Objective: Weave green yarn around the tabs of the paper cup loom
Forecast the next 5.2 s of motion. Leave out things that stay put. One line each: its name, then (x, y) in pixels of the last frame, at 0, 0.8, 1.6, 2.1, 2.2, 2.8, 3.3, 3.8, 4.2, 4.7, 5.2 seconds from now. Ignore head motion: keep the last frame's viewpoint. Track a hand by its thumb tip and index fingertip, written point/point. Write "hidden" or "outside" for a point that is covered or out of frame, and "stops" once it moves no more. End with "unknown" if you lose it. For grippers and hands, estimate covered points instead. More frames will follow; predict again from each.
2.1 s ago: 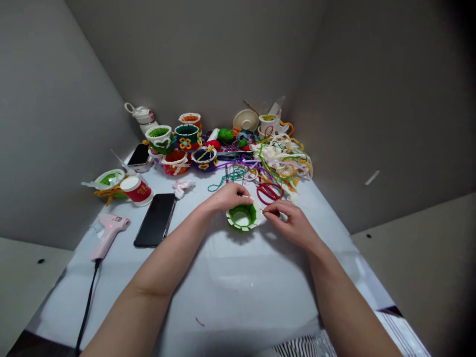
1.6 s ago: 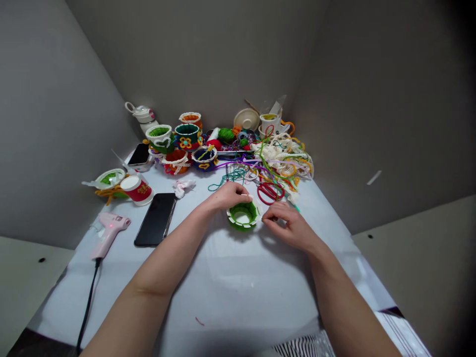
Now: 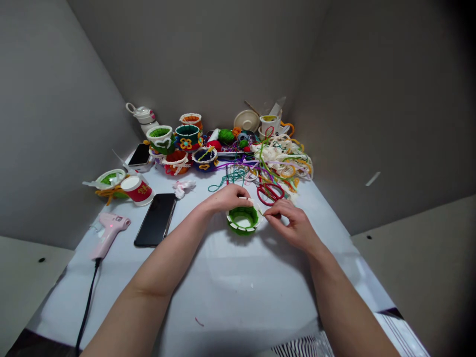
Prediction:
right hand: (267, 216)/(265, 220) (265, 218)/(265, 226) (269, 211)/(267, 215) (269, 217)/(267, 222) (267, 218)/(266, 224) (263, 215)/(263, 223) (269, 214)/(268, 219) (268, 214)/(266, 216) (270, 221)/(269, 227) stops

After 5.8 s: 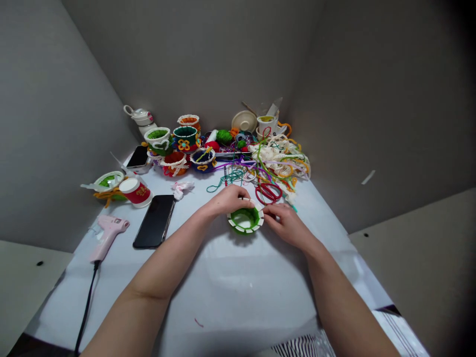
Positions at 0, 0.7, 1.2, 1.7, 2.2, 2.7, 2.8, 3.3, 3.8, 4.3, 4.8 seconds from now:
right hand: (263, 214)/(263, 221) (265, 214)/(264, 218) (265, 217)/(262, 221) (266, 213)/(265, 216) (265, 214)/(264, 218) (267, 218)/(267, 223) (267, 217)/(266, 223) (263, 214)/(260, 218) (268, 210)/(267, 213) (268, 213)/(268, 218) (263, 214)/(261, 219)

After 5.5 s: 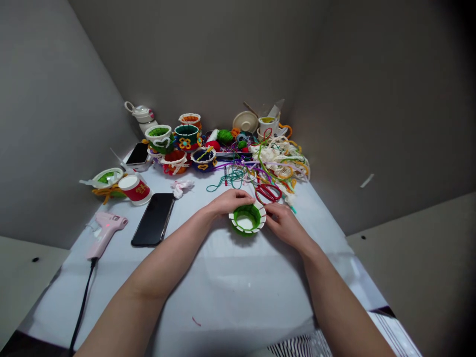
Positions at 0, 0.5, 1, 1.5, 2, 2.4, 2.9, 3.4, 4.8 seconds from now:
paper cup loom with green weaving: (247, 218) (260, 215) (259, 217) (252, 221) (248, 221) (249, 221) (250, 222) (249, 222) (213, 248)
green yarn strand: (266, 208) hidden hidden hidden (265, 211) (266, 211) (267, 210) (270, 209) (248, 143)
left hand: (258, 199)/(254, 203) (268, 223)/(263, 203) (267, 225)/(262, 206) (264, 208)/(256, 185) (255, 211)/(256, 209) (257, 209)/(256, 209) (254, 207)/(251, 209) (251, 207)/(249, 208) (224, 235)/(228, 232)
right hand: (262, 214)/(261, 220) (264, 216)/(265, 222) (264, 217)/(264, 222) (263, 216)/(265, 223) (265, 213)/(262, 216) (269, 212)/(267, 214) (270, 212)/(269, 214) (273, 211)/(270, 209) (242, 79)/(240, 95)

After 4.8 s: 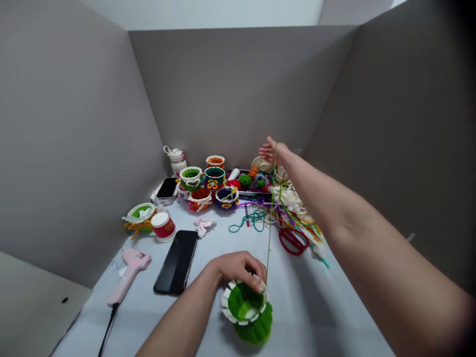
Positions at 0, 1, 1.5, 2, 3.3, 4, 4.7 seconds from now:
paper cup loom with green weaving: (247, 309) (248, 301) (249, 303) (250, 301) (249, 292) (257, 281) (265, 284)
green yarn strand: (273, 188) (375, 237) (301, 295) (261, 214) (375, 257) (363, 257) (271, 255)
left hand: (261, 295)/(260, 288) (260, 286)/(256, 278) (261, 290)/(258, 282) (262, 288)/(260, 281) (262, 277)/(256, 272) (265, 264)/(259, 263) (272, 261)/(265, 266)
right hand: (267, 135)/(264, 147) (417, 43)/(344, 78) (316, 157)/(306, 160) (250, 176)/(254, 178) (370, 148)/(361, 157) (393, 206)/(393, 215) (282, 253)/(272, 258)

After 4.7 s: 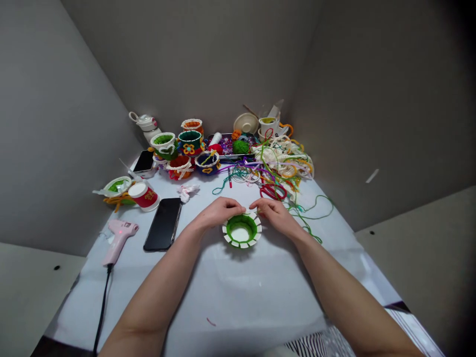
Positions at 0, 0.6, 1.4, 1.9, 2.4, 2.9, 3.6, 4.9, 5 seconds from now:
paper cup loom with green weaving: (242, 230) (246, 234) (248, 236) (248, 236) (252, 232) (252, 234) (251, 225) stops
green yarn strand: (251, 208) (254, 214) (255, 213) (262, 217) (264, 215) (262, 213) (265, 210) stops
left hand: (247, 211)/(243, 217) (244, 213)/(243, 217) (255, 216)/(251, 215) (253, 217)/(250, 220) (247, 215)/(247, 215) (258, 217)/(257, 215) (250, 208)/(249, 210) stops
right hand: (257, 203)/(250, 210) (252, 213)/(256, 222) (253, 210)/(259, 222) (264, 217)/(264, 221) (264, 218)/(263, 223) (263, 217)/(261, 222) (268, 211)/(266, 215) (269, 213)/(270, 217) (270, 213)/(271, 217)

